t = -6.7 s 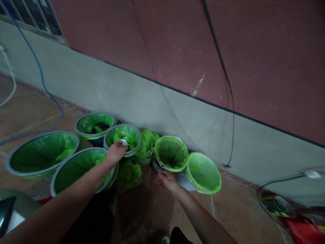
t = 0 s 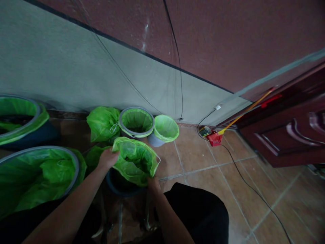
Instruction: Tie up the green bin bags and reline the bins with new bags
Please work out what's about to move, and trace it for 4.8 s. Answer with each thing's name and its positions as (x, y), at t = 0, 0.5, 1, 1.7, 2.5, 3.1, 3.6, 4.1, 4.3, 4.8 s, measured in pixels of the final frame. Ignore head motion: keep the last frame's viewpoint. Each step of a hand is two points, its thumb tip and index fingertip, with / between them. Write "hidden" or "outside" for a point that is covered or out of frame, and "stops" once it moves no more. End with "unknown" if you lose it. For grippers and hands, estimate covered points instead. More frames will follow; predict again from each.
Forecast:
green bin bag with white drawstring: (135, 161) (133, 159) (131, 164) (129, 167) (131, 163) (131, 165) (131, 165) (124, 169) (126, 173) (139, 162)
left hand: (120, 151)/(120, 153) (114, 151)/(115, 156) (98, 152)/(99, 154) (101, 153)/(105, 155) (101, 151)/(106, 154) (103, 151)/(106, 153) (105, 149)/(105, 147) (129, 140)/(132, 135) (139, 143)/(143, 139) (141, 143)/(146, 141)

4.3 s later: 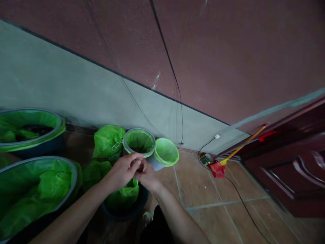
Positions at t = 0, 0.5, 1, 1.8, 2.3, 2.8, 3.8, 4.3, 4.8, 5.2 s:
green bin bag with white drawstring: (124, 193) (138, 184) (141, 181) (136, 189) (134, 189) (135, 190) (135, 184) (140, 182) (141, 183) (141, 184)
left hand: (142, 162)/(146, 159) (143, 163)/(147, 162) (141, 161)/(140, 169) (148, 171)/(145, 179) (143, 170)/(143, 175) (141, 168)/(150, 166) (136, 163)/(135, 169) (146, 156)/(142, 163) (146, 169)/(145, 171) (146, 165)/(144, 169)
right hand: (128, 175)/(130, 165) (147, 155)/(143, 160) (154, 154)/(154, 153) (151, 157)/(149, 160) (144, 178)/(147, 184) (141, 170)/(140, 171) (151, 165)/(148, 168) (148, 156)/(148, 163) unknown

